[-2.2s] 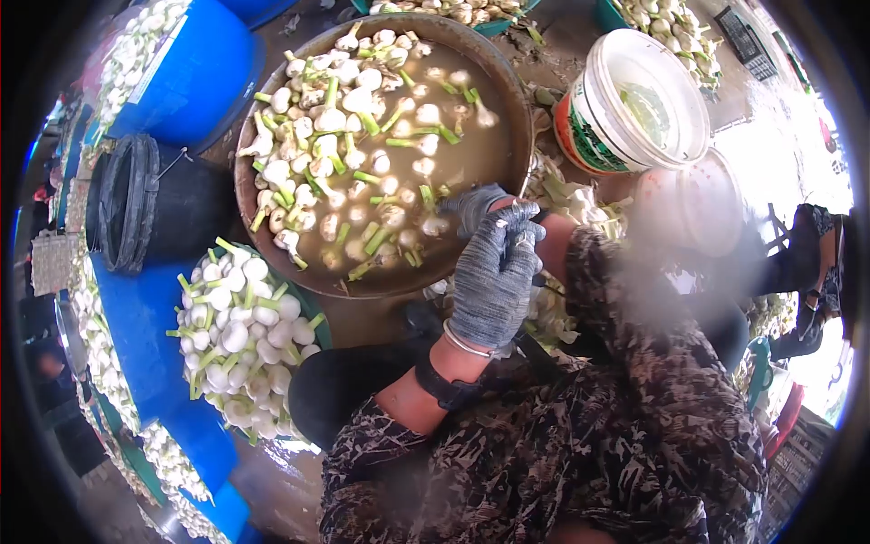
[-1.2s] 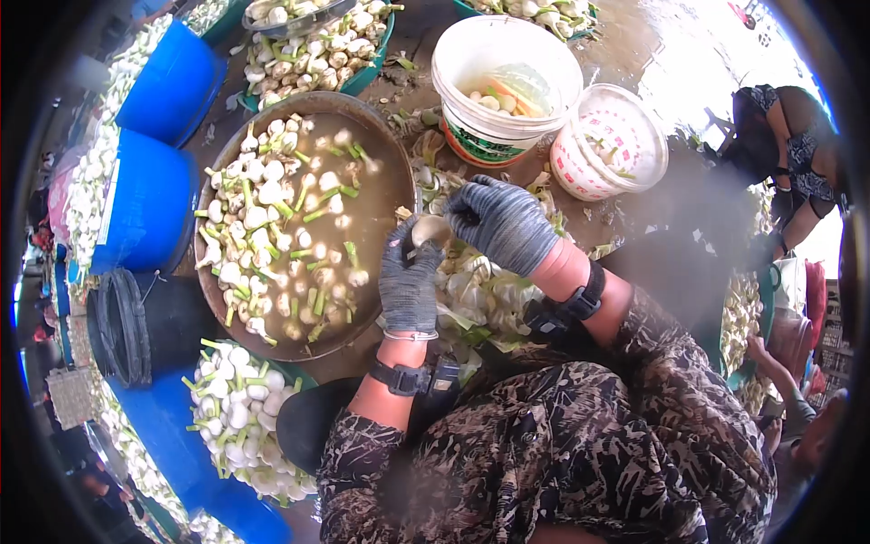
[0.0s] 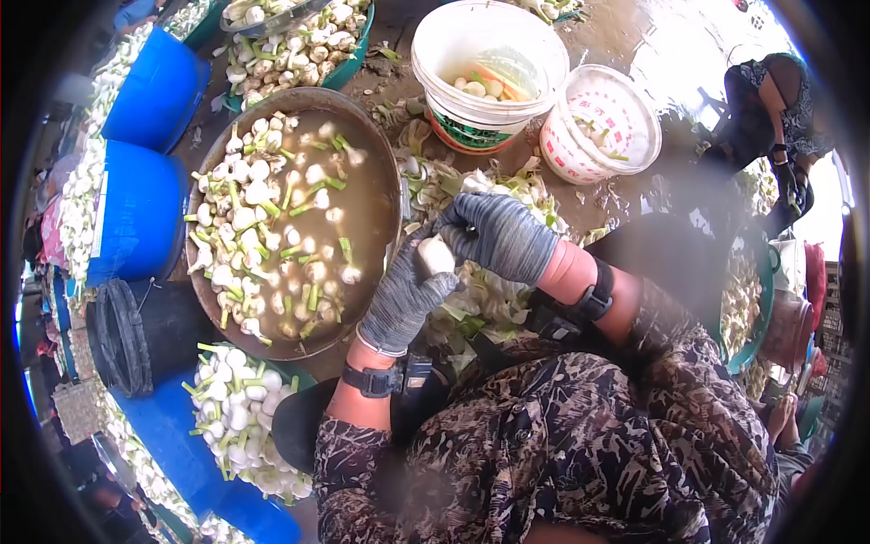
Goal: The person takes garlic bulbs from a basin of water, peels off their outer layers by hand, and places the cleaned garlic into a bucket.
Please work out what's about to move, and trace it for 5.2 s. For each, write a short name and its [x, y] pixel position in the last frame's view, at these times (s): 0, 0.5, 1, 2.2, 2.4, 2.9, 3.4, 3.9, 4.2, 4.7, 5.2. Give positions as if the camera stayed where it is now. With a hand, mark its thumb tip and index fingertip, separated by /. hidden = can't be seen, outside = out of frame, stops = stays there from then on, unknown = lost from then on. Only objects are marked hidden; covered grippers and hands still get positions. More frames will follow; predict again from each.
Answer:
white garlic bulb with green stem: [435, 254] [437, 256] [424, 270] [419, 242] [424, 241] [413, 249] [434, 257] [424, 254] [428, 255] [408, 226] [444, 244]
left hand: [451, 277]/[436, 233] [447, 266]/[433, 217] [415, 245]/[424, 248] [422, 256]/[408, 233] [419, 252]/[410, 225] [421, 254]/[428, 225] [445, 271]/[447, 229] [437, 266]/[424, 226] [437, 267]/[434, 226] [417, 236]/[408, 200] [455, 258]/[443, 227]
right hand: [448, 239]/[458, 232] [458, 224]/[461, 216] [434, 271]/[444, 254] [446, 231]/[456, 228] [449, 226]/[453, 224] [446, 246]/[447, 240] [451, 255]/[450, 249] [439, 255]/[441, 246] [451, 253]/[460, 249] [469, 226]/[463, 211] [471, 227]/[474, 217]

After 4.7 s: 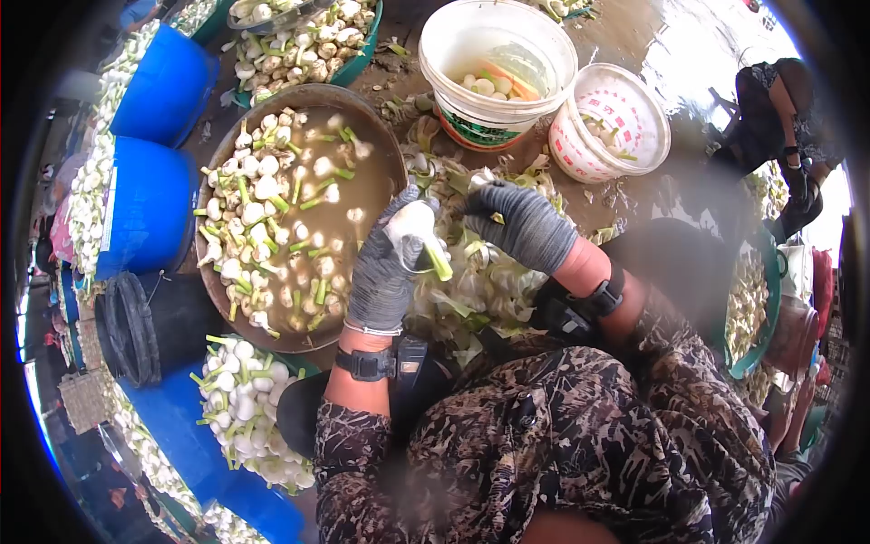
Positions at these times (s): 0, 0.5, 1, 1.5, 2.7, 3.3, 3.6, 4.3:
white garlic bulb with green stem: [412, 224] [447, 242] [434, 241] hidden hidden hidden hidden hidden
large garlic bulb with green stem: [359, 276] [359, 276] [359, 276] [359, 276] [434, 219] [439, 221] [427, 230] [430, 245]
left hand: [419, 235]/[413, 199] [459, 256]/[447, 225] [438, 233]/[443, 226] [386, 233]/[401, 250] [432, 237]/[429, 213] [438, 235]/[423, 205] [423, 242]/[414, 209] [434, 258]/[441, 231]
right hand: [473, 224]/[467, 209] [474, 227]/[477, 217] [443, 274]/[448, 276] [600, 99]/[602, 103] [468, 205]/[468, 192] [489, 175]/[494, 175] [459, 212]/[458, 188] [459, 247]/[460, 233]

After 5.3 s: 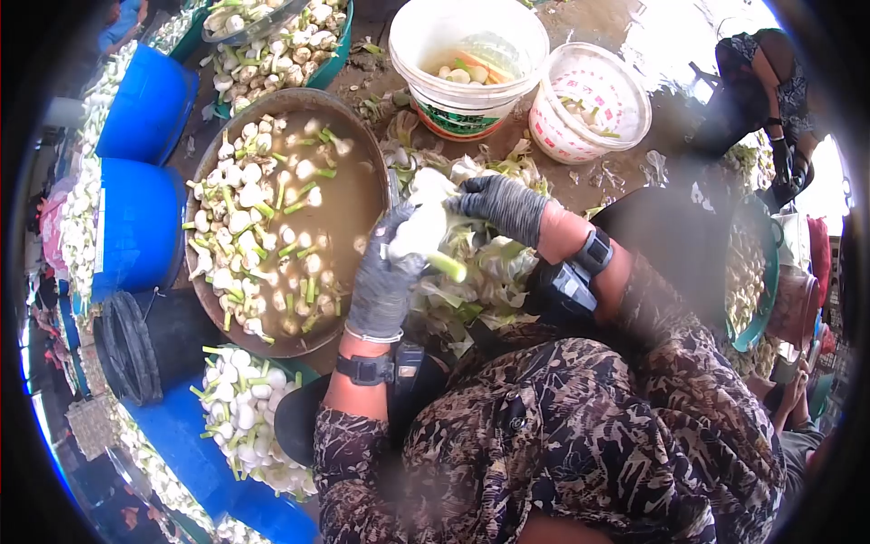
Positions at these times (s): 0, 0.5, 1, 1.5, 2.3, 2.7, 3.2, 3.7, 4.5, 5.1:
white garlic bulb with green stem: [362, 245] [362, 245] [362, 245] [335, 230] [413, 221] [417, 226] [409, 252] [416, 259] [429, 244] [508, 128]
left hand: [427, 252]/[410, 211] [392, 227]/[410, 206] [365, 229]/[389, 211] [316, 248]/[312, 237] [415, 235]/[403, 211] [400, 246]/[399, 218] [426, 261]/[421, 229] [437, 278]/[432, 223] [435, 256]/[428, 213] [444, 253]/[416, 205]
right hand: [452, 212]/[454, 208] [415, 257]/[432, 270] [366, 123]/[368, 136] [344, 239]/[332, 218] [440, 221]/[447, 212] [454, 174]/[459, 171] [419, 254]/[426, 239] [433, 247]/[430, 240] [445, 202]/[444, 212] [532, 101]/[485, 114]

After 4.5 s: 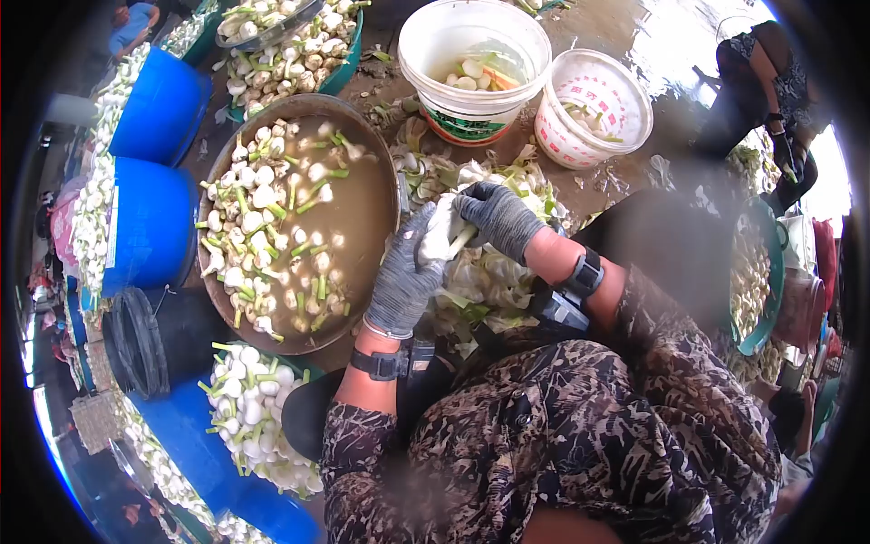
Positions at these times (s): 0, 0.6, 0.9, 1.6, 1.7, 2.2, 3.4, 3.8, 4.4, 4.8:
white garlic bulb with green stem: [436, 241] [511, 132] hidden hidden hidden hidden hidden hidden hidden hidden
white garlic bulb with green stem: [337, 241] [337, 241] [337, 241] [360, 218] [383, 213] [440, 211] [419, 225] [419, 240] [432, 244] [384, 231]
left hand: [441, 251]/[435, 210] [450, 247]/[424, 202] [367, 248]/[355, 221] [335, 243]/[318, 233] [361, 229]/[347, 214] [441, 213]/[437, 195] [411, 227]/[415, 196] [421, 232]/[448, 213] [438, 243]/[435, 200] [374, 213]/[389, 206]
right hand: [452, 201]/[451, 211] [534, 105]/[489, 118] [377, 139]/[375, 147] [339, 198]/[344, 233] [368, 182]/[369, 224] [457, 188]/[466, 192] [459, 180]/[450, 156] [441, 231]/[433, 217] [441, 209]/[445, 205] [448, 273]/[450, 252]

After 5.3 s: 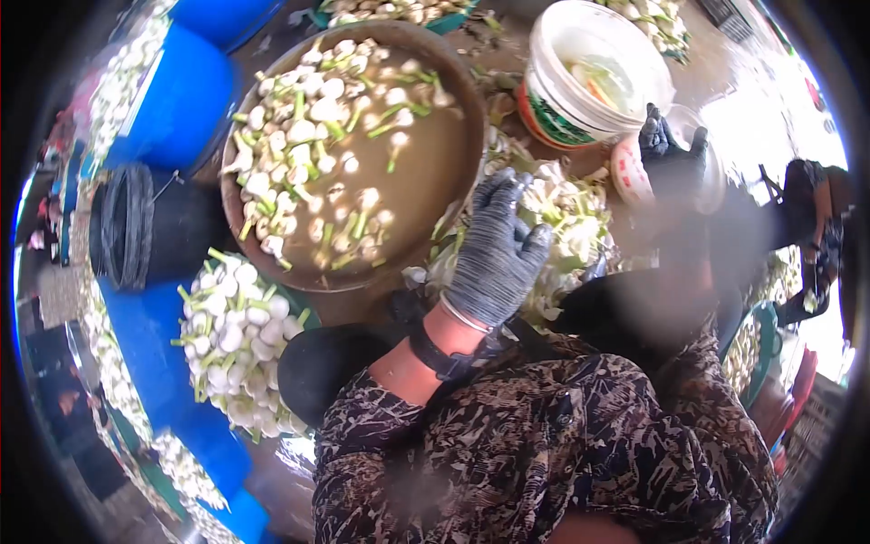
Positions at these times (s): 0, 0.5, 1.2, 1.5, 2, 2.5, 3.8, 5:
small garlic bulb with green stem: hidden hidden [518, 198] [531, 200] [522, 200] [527, 226] [609, 171] hidden
garlic bulb with long green stem: [400, 140] [400, 140] [400, 140] [400, 140] [400, 140] [400, 140] [400, 140] [491, 179]
left hand: [537, 232]/[526, 178] [401, 197]/[398, 172] [515, 199]/[513, 184] [533, 205]/[517, 185] [511, 209]/[520, 188] [528, 234]/[525, 205] [561, 226]/[543, 183] [477, 180]/[504, 171]
right hand: [686, 127]/[658, 108] [382, 211]/[384, 195] [551, 216]/[560, 181] [563, 209]/[573, 209] [595, 181]/[596, 174] [547, 214]/[555, 211] [633, 144]/[617, 151] [517, 196]/[510, 169]

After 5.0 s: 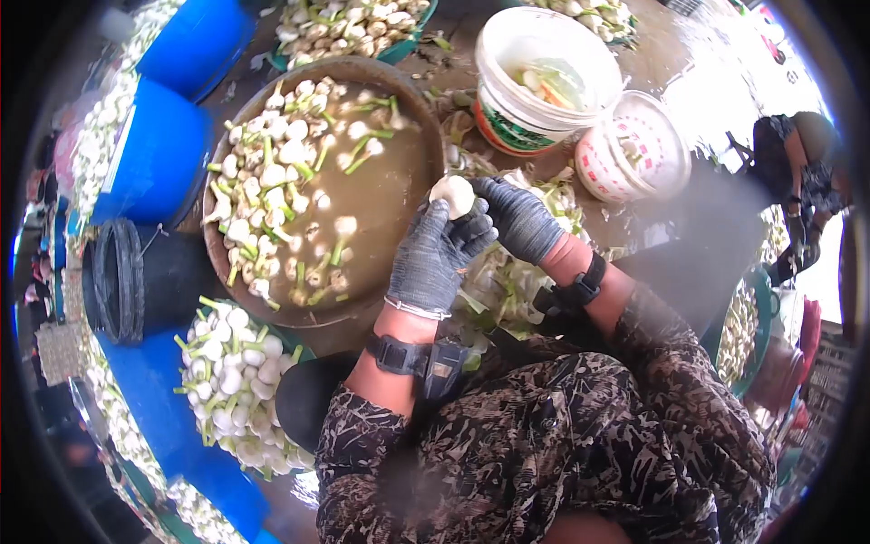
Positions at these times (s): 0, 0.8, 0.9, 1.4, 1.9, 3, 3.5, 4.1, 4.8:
garlic bulb with long green stem: [453, 197] [470, 213] [463, 216] [486, 230] [488, 231] hidden hidden hidden hidden
large garlic bulb with green stem: [345, 226] [345, 226] [345, 226] [345, 226] [345, 226] [345, 226] [333, 219] [453, 210] [468, 202]
left hand: [433, 201]/[458, 188] [457, 213]/[474, 191] [450, 212]/[468, 184] [509, 248]/[492, 197] [495, 251]/[493, 199] [451, 229]/[443, 197] [359, 233]/[345, 205] [442, 216]/[449, 197] [478, 209]/[455, 186]
right hand: [477, 209]/[466, 185] [544, 169]/[551, 175] [529, 186]/[530, 180] [505, 222]/[510, 221] [501, 212]/[497, 215] [455, 140]/[444, 150] [349, 246]/[350, 242] [485, 207]/[477, 178] [509, 198]/[514, 198]

